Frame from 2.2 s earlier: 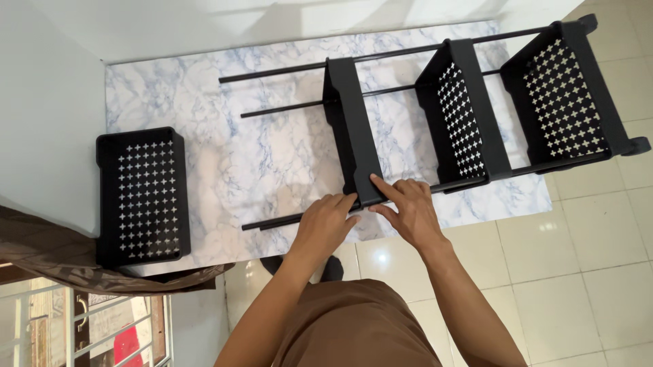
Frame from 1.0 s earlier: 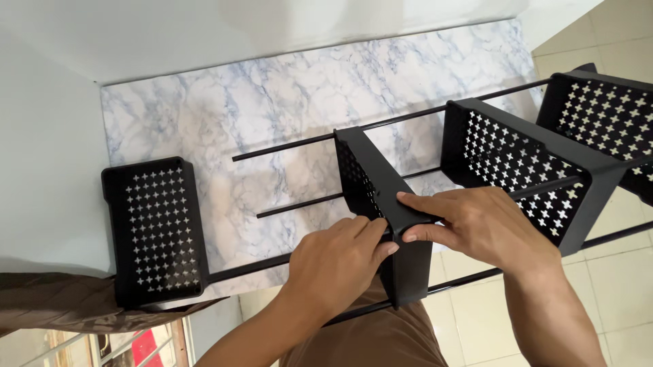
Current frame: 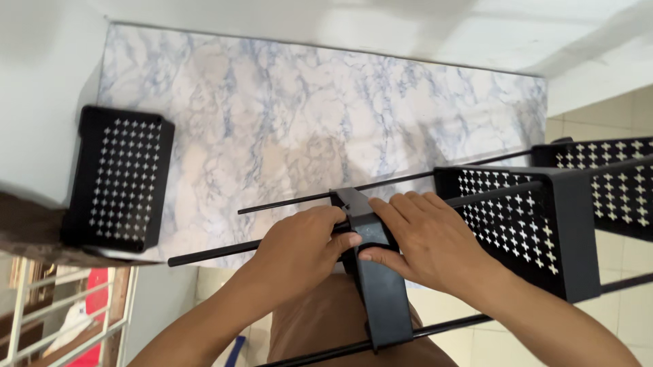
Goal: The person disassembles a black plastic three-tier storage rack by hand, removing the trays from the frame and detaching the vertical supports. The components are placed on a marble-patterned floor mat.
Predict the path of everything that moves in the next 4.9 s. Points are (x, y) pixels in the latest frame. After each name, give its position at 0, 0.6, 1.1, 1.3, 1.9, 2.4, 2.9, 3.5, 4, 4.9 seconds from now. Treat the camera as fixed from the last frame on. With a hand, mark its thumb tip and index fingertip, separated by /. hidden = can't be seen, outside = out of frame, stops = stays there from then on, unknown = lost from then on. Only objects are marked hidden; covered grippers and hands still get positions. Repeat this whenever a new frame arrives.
black plastic tiered rack: (515, 224) (516, 224) (519, 225) (521, 224) (520, 224) (521, 226) (522, 226) (522, 223) (531, 201) (509, 169)
black support rod: (260, 245) (266, 254) (265, 249) (264, 248) (263, 244) (263, 242) (256, 245) (256, 246) (247, 285) (225, 232)
left hand: (358, 238)/(335, 240) (366, 245)/(344, 237) (366, 242)/(341, 239) (365, 243)/(342, 240) (364, 238)/(341, 238) (363, 242)/(332, 238) (366, 240)/(340, 234) (328, 237)/(329, 219) (311, 271)/(313, 251) (285, 194)/(281, 176)
right hand: (363, 257)/(376, 201) (368, 265)/(374, 208) (367, 262)/(373, 206) (368, 261)/(374, 206) (362, 254)/(373, 203) (363, 255)/(374, 203) (363, 254)/(374, 202) (365, 233)/(378, 189) (376, 204)/(391, 170) (348, 122)/(366, 88)

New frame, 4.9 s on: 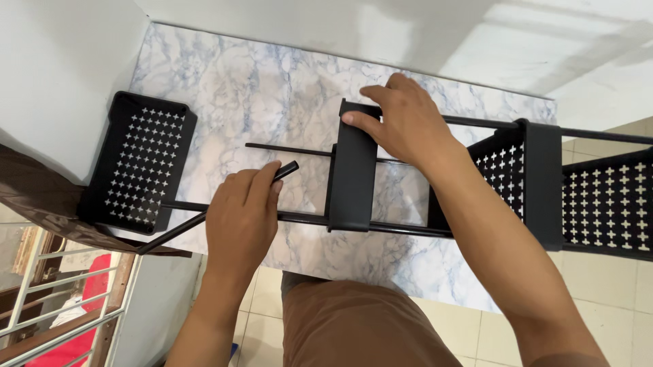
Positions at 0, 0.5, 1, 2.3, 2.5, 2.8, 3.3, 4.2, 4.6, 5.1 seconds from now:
black plastic tiered rack: (510, 186) (500, 189) (472, 188) (472, 188) (472, 188) (472, 188) (472, 188) (472, 188) (472, 188) (526, 187)
black support rod: (216, 210) (223, 202) (213, 268) (221, 197) (201, 178) (207, 171) (211, 180) hidden hidden hidden
black support rod: (245, 212) (245, 212) (245, 212) (245, 212) (245, 212) (245, 212) (245, 212) (245, 212) (245, 212) (297, 230)
left hand: (278, 181)/(274, 162) (283, 177)/(281, 156) (226, 251)/(214, 237) (232, 224)/(227, 211) (203, 211)/(198, 199) (202, 200)/(198, 196) (204, 198)/(207, 188) (253, 213)/(258, 201) (333, 278)/(343, 266) (397, 248)/(385, 194)
right hand: (343, 117)/(363, 88) (345, 245)/(351, 198) (354, 244)/(358, 203) (256, 250)/(260, 242) (231, 245)/(237, 236) (218, 241)/(227, 233) (207, 234)/(218, 228) (311, 258)/(316, 250) (413, 268)/(437, 244) (393, 245)/(411, 196)

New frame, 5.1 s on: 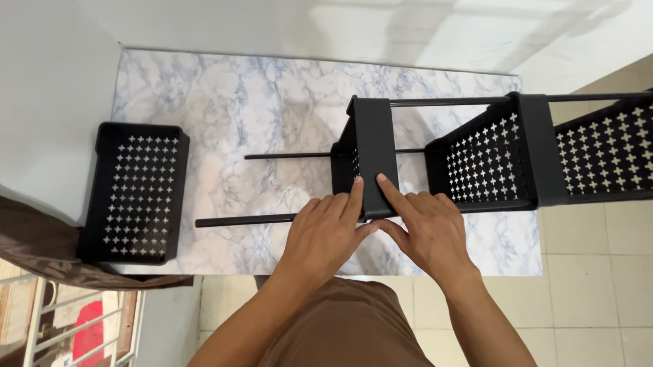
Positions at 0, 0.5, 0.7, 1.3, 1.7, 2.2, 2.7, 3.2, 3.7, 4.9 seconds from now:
black plastic tiered rack: (495, 158) (495, 156) (492, 153) (489, 150) (487, 150) (488, 148) (486, 146) (486, 145) (487, 145) (506, 144)
black support rod: (278, 218) (277, 224) (275, 223) (276, 221) (275, 223) (274, 224) (273, 223) (273, 223) (273, 224) (275, 238)
left hand: (378, 226)/(359, 178) (370, 232)/(359, 185) (368, 232)/(358, 183) (368, 229)/(357, 183) (367, 231)/(358, 183) (367, 233)/(358, 180) (366, 233)/(357, 181) (366, 233)/(356, 182) (365, 235)/(358, 183) (352, 231)/(335, 205)

